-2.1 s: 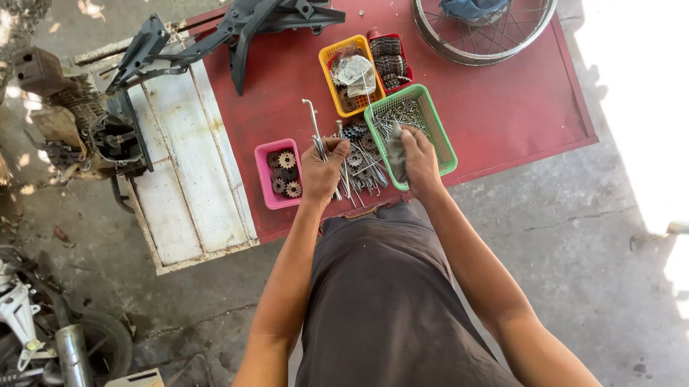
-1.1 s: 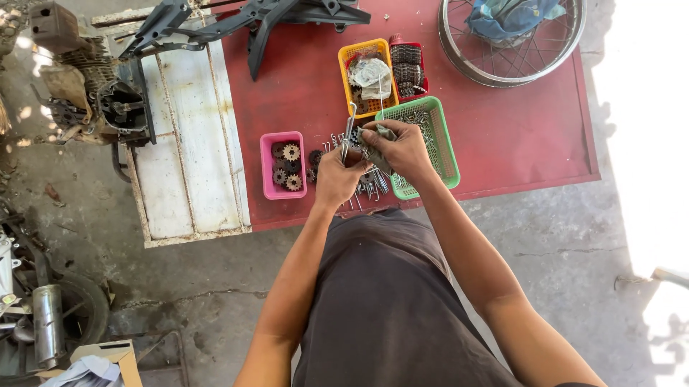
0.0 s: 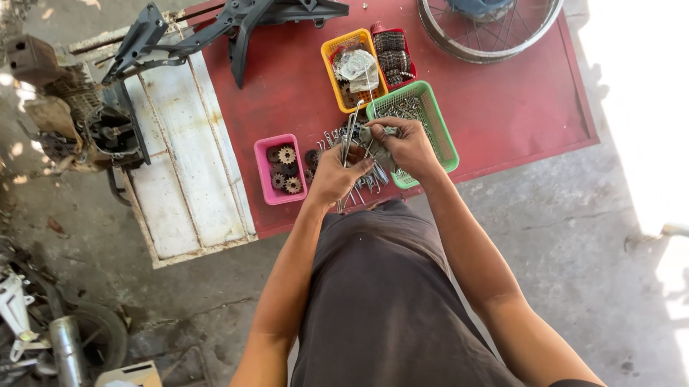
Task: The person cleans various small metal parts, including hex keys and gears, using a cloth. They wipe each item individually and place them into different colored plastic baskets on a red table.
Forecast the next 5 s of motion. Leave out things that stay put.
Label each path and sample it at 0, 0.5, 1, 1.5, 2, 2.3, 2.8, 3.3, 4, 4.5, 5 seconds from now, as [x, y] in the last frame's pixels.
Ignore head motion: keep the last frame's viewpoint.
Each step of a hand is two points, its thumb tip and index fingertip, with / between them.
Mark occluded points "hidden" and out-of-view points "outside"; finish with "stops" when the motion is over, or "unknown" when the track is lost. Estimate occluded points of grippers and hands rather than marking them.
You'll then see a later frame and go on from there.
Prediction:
grey-green cloth: [383, 148] [371, 156] [386, 160] [390, 152] [366, 157] [368, 159] [377, 163] [375, 155] [374, 159] [383, 152] [372, 142]
bunch of metal spokes: [347, 148] [335, 159] [356, 151] [359, 148] [336, 160] [337, 155] [349, 157] [344, 154] [348, 154] [353, 144] [342, 145]
left hand: [370, 163]/[367, 157] [361, 171]/[355, 169] [375, 169]/[370, 170] [379, 165]/[375, 163] [360, 169]/[358, 172] [359, 165]/[356, 168] [364, 168]/[365, 175] [368, 164]/[364, 169] [367, 168]/[365, 173] [379, 161]/[367, 162] [368, 156]/[363, 157]
right hand: [373, 130]/[367, 130] [355, 138]/[354, 135] [382, 138]/[379, 136] [382, 132]/[376, 132] [356, 141]/[348, 140] [358, 136]/[357, 136] [375, 139]/[371, 141] [364, 134]/[360, 136] [362, 136]/[363, 137] [376, 128]/[378, 131] [369, 114]/[361, 111]

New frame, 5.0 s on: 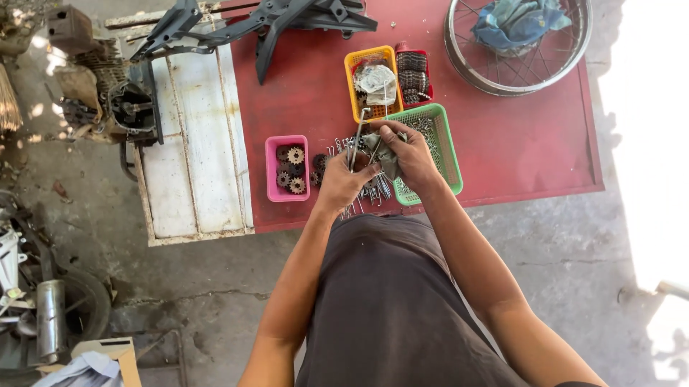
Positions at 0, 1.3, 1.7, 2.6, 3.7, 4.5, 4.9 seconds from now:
grey-green cloth: [384, 154] [382, 184] [370, 161] [380, 157] [422, 125] [453, 127] [384, 159]
bunch of metal spokes: [354, 153] [348, 139] [324, 149] [353, 152] [351, 147] [345, 150] [338, 140]
single metal spoke: hidden [369, 133] [384, 118] [404, 116] [389, 139] [381, 158] [386, 127]
left hand: [378, 167]/[373, 167] [379, 143]/[372, 146] [348, 144]/[353, 150] [378, 159]/[379, 164] [362, 156]/[365, 166] [356, 160]/[355, 172] [359, 136]/[361, 150]
right hand: [385, 126]/[377, 122] [373, 185]/[369, 163] [373, 149]/[369, 146] [379, 148]/[376, 147] [433, 102]/[423, 119] [446, 103]/[441, 99] [382, 148]/[380, 151]

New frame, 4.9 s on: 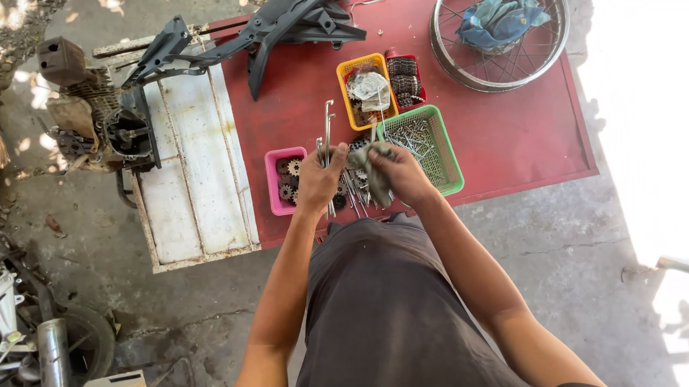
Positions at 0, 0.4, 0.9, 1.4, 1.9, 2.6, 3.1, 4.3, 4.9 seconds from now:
grey-green cloth: [372, 168] [364, 151] [370, 161] [392, 157] [400, 143] [391, 131] [389, 151] [374, 167] [369, 135]
bunch of metal spokes: [325, 152] [336, 169] [342, 167] [371, 170] [358, 195] [326, 184] [335, 176] [360, 186] [315, 190]
single metal spoke: [372, 135] [378, 126] [381, 124] [399, 123] [384, 177] [358, 169] [362, 172] [386, 126] [347, 171]
left hand: [346, 147]/[349, 160] [353, 174]/[360, 180] [355, 178]/[362, 180] [388, 172]/[395, 180] [380, 200]/[383, 201] [339, 190]/[345, 204] [351, 190]/[352, 192] [374, 191]/[383, 194] [328, 199]/[331, 211]
right hand: [369, 157]/[368, 159] [382, 134]/[371, 136] [357, 154]/[359, 155] [378, 157]/[381, 159] [397, 142]/[396, 146] [394, 126]/[393, 128] [397, 136]/[390, 138] [394, 156]/[373, 145] [379, 124]/[371, 124]

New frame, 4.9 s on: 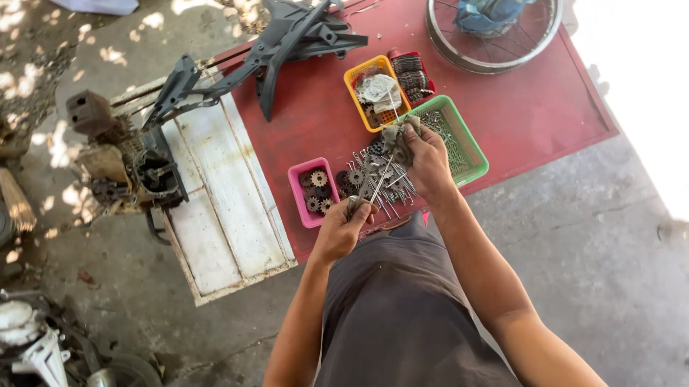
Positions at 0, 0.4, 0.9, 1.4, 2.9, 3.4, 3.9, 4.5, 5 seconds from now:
grey-green cloth: [398, 140] [380, 173] [421, 136] [418, 161] [419, 131] [404, 177] [400, 135] [357, 183] [406, 134]
bunch of metal spokes: [354, 202] [364, 176] [397, 194] [389, 197] [393, 187] [404, 191] [382, 209] [345, 198] [375, 196]
single metal spoke: [382, 178] [400, 135] [416, 171] [424, 142] [409, 170] [401, 135] [397, 186] [366, 145] [391, 176]
left hand: [369, 208]/[374, 221] [389, 190]/[387, 192] [410, 200]/[412, 213] [417, 202]/[412, 207] [410, 197]/[405, 206] [417, 194]/[417, 203] [396, 218]/[399, 226] [359, 207]/[352, 214] [383, 206]/[380, 214]
right hand: [407, 127]/[398, 128] [390, 163]/[378, 160] [426, 124]/[414, 128] [425, 143]/[413, 149] [411, 134]/[415, 133] [398, 176]/[402, 186] [400, 125]/[399, 135] [355, 189]/[351, 181] [405, 132]/[404, 136]

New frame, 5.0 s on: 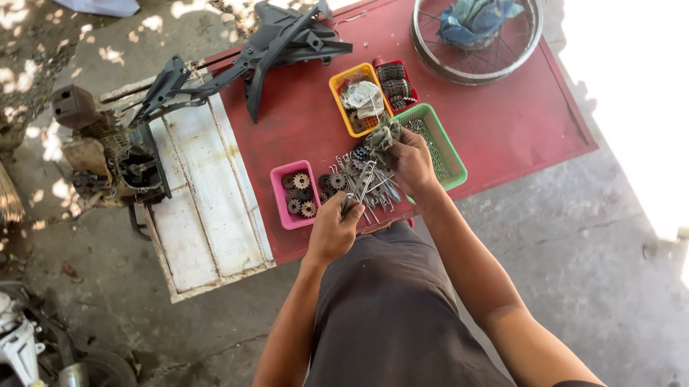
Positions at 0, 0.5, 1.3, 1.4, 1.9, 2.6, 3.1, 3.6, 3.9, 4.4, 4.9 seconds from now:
grey-green cloth: [383, 137] [392, 169] [367, 172] [375, 172] [416, 178] [447, 177] [402, 164] [392, 142] [371, 154] [364, 153] [371, 159]
bunch of metal spokes: [354, 197] [380, 193] [353, 193] [353, 198] [391, 190] [407, 204] [385, 200] [350, 187] [328, 181] [343, 176] [359, 184]
single metal spoke: [369, 177] [400, 137] [375, 138] [383, 146] [434, 153] hidden hidden hidden hidden hidden hidden
single metal spoke: hidden hidden hidden hidden hidden hidden hidden [375, 157] [352, 145] [363, 130] [382, 123]
left hand: [361, 207]/[358, 214] [396, 202]/[389, 209] [369, 198]/[370, 206] [372, 207]/[369, 212] [403, 197]/[403, 210] [408, 196]/[415, 190] [389, 188]/[396, 184] [353, 187]/[359, 186] [336, 179]/[341, 175] [355, 172]/[360, 170] [378, 177]/[380, 173]
right hand: [382, 135]/[382, 139] [387, 163]/[386, 167] [360, 173]/[364, 178] [369, 166]/[369, 171] [412, 175]/[413, 183] [444, 178]/[450, 184] [391, 168]/[397, 171] [389, 133]/[387, 140] [365, 147]/[362, 139] [371, 155]/[371, 140] [370, 166]/[368, 153]

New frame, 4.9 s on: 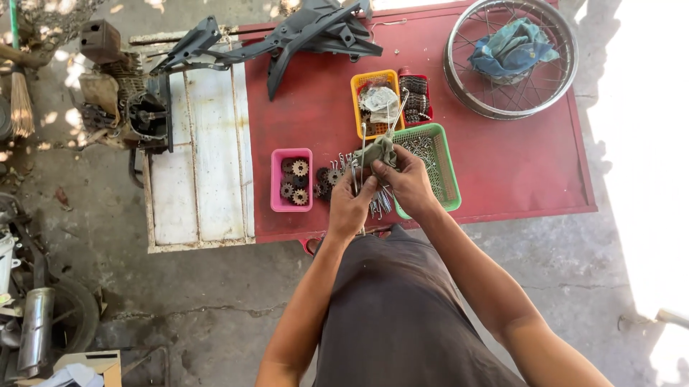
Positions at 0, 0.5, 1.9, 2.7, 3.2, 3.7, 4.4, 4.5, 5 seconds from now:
grey-green cloth: [376, 157] [339, 157] [394, 163] [337, 156] [336, 156] [377, 140] [347, 158] [339, 158] [378, 140]
bunch of metal spokes: [357, 177] [320, 172] [362, 198] [312, 171] [315, 169] [348, 176] [322, 164] [315, 167] [317, 186]
single metal spoke: [394, 125] [359, 125] [410, 140] [355, 121] [359, 110] [394, 108] [365, 116] [360, 118] [353, 174]
left hand: [377, 175]/[380, 172] [340, 177]/[342, 179] [395, 213]/[386, 209] [339, 182]/[341, 182] [341, 178]/[344, 176] [371, 189]/[372, 186] [352, 182]/[347, 177] [344, 184]/[341, 179] [328, 207]/[331, 204]
right hand: [373, 163]/[375, 151] [331, 162]/[329, 168] [397, 164]/[398, 179] [338, 161]/[331, 156] [327, 177]/[329, 168] [371, 146]/[373, 156] [341, 163]/[341, 175] [335, 164]/[336, 175] [391, 136]/[383, 149]

